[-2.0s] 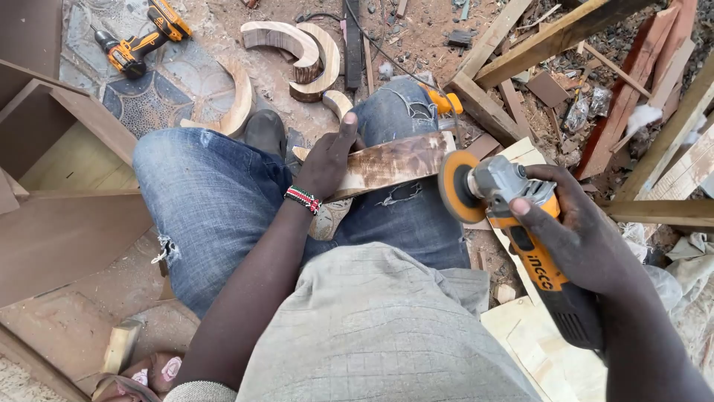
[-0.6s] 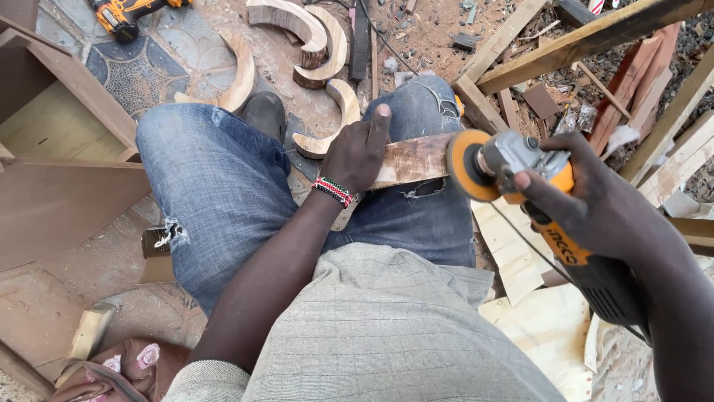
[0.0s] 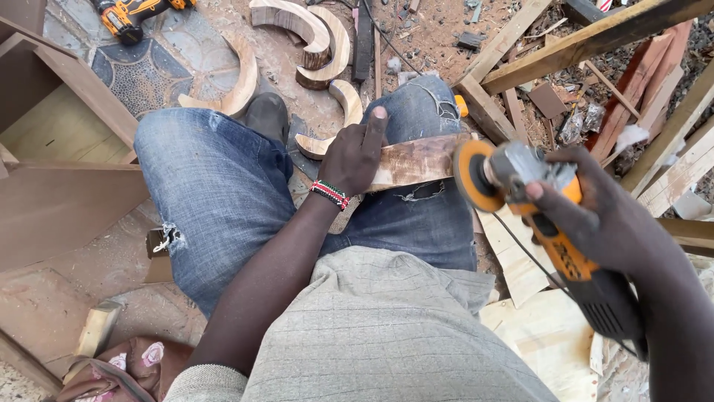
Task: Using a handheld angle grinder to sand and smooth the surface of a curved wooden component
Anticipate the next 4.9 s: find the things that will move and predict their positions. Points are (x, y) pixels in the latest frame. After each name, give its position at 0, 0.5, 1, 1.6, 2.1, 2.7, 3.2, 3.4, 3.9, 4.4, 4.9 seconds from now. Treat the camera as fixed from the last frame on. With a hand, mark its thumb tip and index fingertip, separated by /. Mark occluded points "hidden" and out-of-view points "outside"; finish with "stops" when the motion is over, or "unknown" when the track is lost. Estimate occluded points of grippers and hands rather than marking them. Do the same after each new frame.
orange and black angle grinder: (561, 238) (560, 246) (560, 258) (552, 268) (552, 268) (547, 241) (558, 270) (562, 259) (530, 222) (561, 241) (539, 243)
large curved wooden piece: (389, 168) (393, 169) (392, 169) (392, 170) (393, 171) (392, 170) (392, 168) (392, 168) (392, 169) (393, 166) (408, 161)
left hand: (378, 112)/(378, 163) (378, 115)/(380, 163) (377, 114)/(380, 162) (377, 116)/(379, 165) (378, 117)/(380, 166) (379, 118)/(380, 164) (378, 115)/(380, 163) (378, 116)/(379, 164) (378, 113)/(380, 163) (376, 114)/(383, 161) (423, 188)/(409, 136)
right hand: (532, 188)/(541, 162) (537, 198)/(547, 171) (544, 207)/(542, 186) (539, 223)/(544, 196) (535, 224)/(547, 196) (521, 206)/(536, 171) (530, 247)/(557, 208) (541, 215)/(563, 185) (495, 231)/(525, 178) (538, 198)/(556, 171) (555, 202)/(548, 186)

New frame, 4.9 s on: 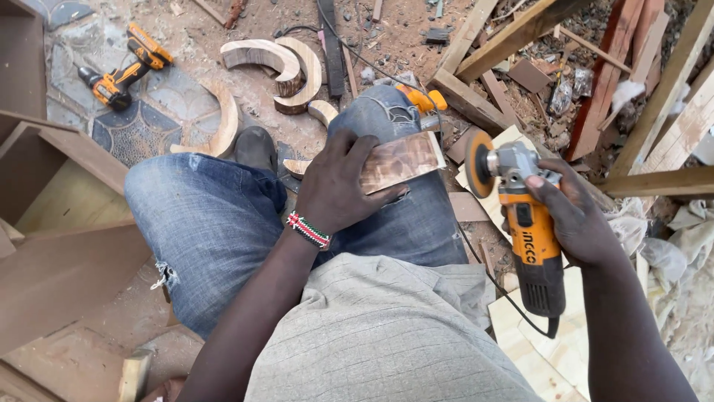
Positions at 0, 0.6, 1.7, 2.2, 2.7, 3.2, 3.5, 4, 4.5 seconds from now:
orange and black angle grinder: (529, 227) (517, 227) (517, 224) (516, 214) (520, 201) (515, 195) (515, 196) stops
left hand: (398, 191)/(373, 144) (396, 191)/(372, 145) (396, 194)/(373, 148) (397, 193)/(374, 147) (396, 192)/(372, 145) (397, 193)/(363, 153) stops
right hand: (535, 183)/(530, 167) (503, 197)/(504, 176) (510, 166)/(493, 176) (506, 162)/(499, 163) (495, 151)/(502, 144) (480, 150)/(493, 134) (497, 142)/(490, 146) (497, 152)/(499, 151) (484, 159)/(495, 142)

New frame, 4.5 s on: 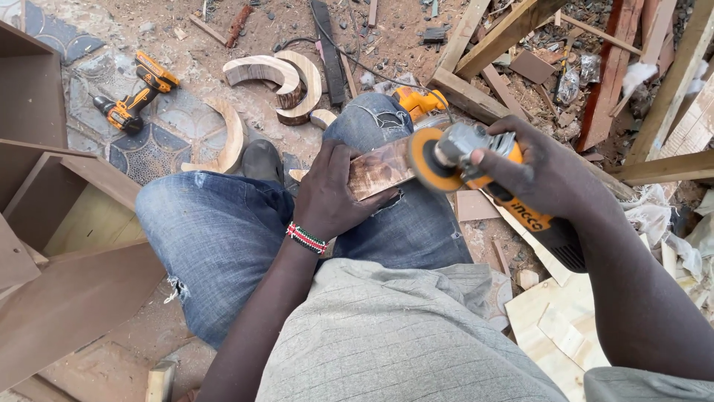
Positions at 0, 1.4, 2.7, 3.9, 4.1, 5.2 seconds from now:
orange and black angle grinder: (513, 195) (515, 213) (485, 172) (480, 179) (494, 153) (554, 238)
large curved wooden piece: (366, 176) (371, 176) (361, 178) (365, 178) (365, 176) (286, 173)
left hand: (395, 193)/(356, 159) (396, 195)/(359, 158) (376, 203)/(342, 170) (384, 203)/(349, 168) (383, 201)/(347, 166) (287, 175)/(245, 156)
right hand: (477, 155)/(490, 136) (482, 185)/(493, 157) (459, 192)/(470, 149) (460, 203)/(473, 157) (463, 176)/(476, 127) (581, 200)/(555, 194)

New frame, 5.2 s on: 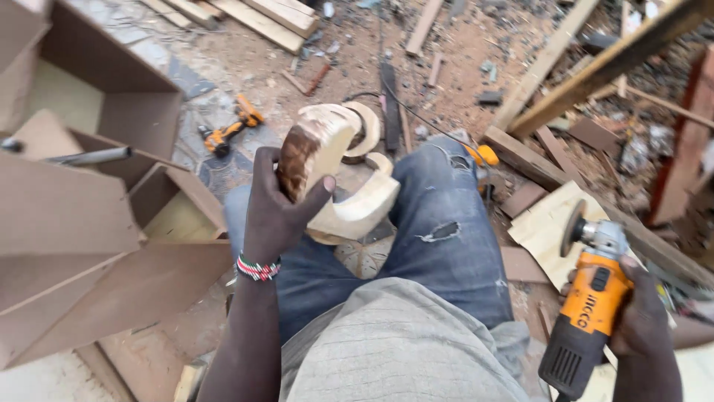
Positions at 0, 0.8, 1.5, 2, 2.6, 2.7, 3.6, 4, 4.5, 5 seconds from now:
orange and black angle grinder: (592, 299) (559, 238) (542, 256) (548, 282) (482, 271) (483, 268) (466, 276) (477, 271) (480, 268) (486, 268)
large curved wooden piece: (329, 184) (343, 175) (357, 178) (361, 175) (354, 164) stops
left hand: (330, 186)/(298, 165) (409, 211)/(372, 171) (359, 154)/(375, 194) (394, 173)/(399, 169) (385, 166)/(386, 142) (386, 164)/(386, 143) (389, 160)/(391, 142) stops
right hand: (624, 262)/(596, 254) (595, 204)/(566, 189) (580, 218)/(547, 210) (588, 252)/(529, 237) (486, 258)/(470, 238) (488, 257)/(475, 234) (463, 271)/(457, 240) (478, 257)/(467, 237) (482, 254)/(470, 236) (489, 251)/(476, 234)

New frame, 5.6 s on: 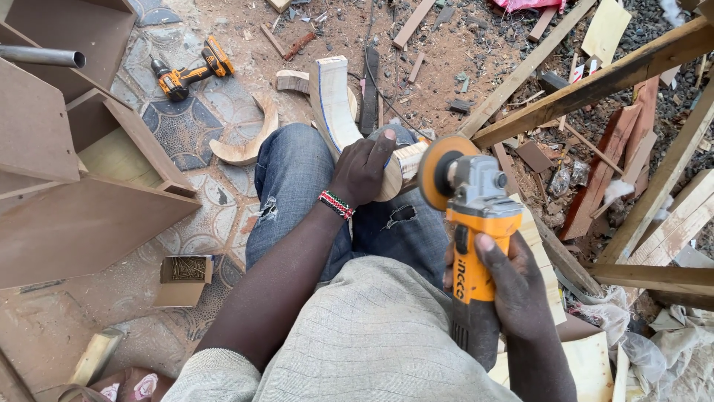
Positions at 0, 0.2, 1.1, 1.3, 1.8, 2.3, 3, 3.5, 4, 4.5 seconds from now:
orange and black angle grinder: (476, 255) (464, 259) (460, 253) (472, 250) (473, 250) (473, 249) (469, 251) (473, 252) (486, 245) (507, 248)
left hand: (391, 150)/(394, 135) (389, 147)/(394, 129) (379, 152)/(388, 125) (382, 150)/(387, 124) (380, 154)/(384, 123) (378, 153)/(381, 122) (377, 152)/(377, 120) (379, 152)/(381, 120) (383, 154)/(386, 125) (382, 154)/(381, 126)
right hand: (483, 239)/(469, 224) (465, 251)/(455, 227) (455, 248)/(453, 223) (469, 240)/(462, 221) (473, 240)/(463, 219) (474, 238)/(463, 217) (463, 244)/(458, 222) (468, 240)/(464, 216) (489, 229)/(481, 207) (517, 239)/(498, 216)

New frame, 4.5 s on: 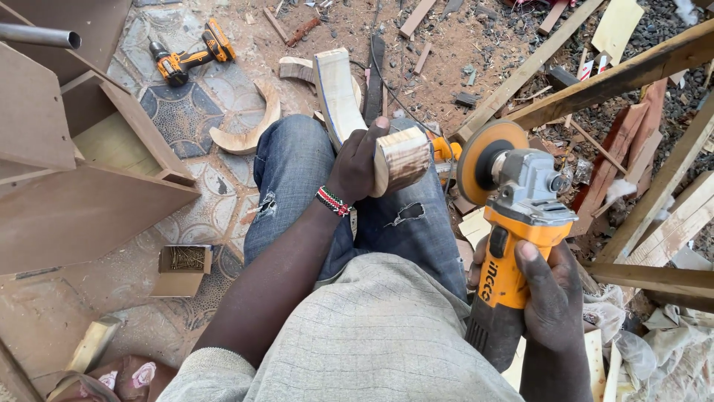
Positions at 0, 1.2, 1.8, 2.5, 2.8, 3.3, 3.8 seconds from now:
orange and black angle grinder: (513, 255) (490, 267) (490, 265) (485, 273) (510, 267) (523, 267) (535, 266)
left hand: (385, 150)/(386, 122) (397, 133)/(406, 159) (399, 138)/(407, 164) (401, 141)/(403, 165) (407, 145)/(410, 168) (416, 153)/(405, 173) (416, 156)/(409, 173)
right hand: (525, 246)/(505, 221) (496, 255)/(482, 231) (497, 250)/(483, 229) (489, 260)/(475, 230) (518, 245)/(495, 224) (532, 244)/(505, 227) (542, 242)/(517, 234)

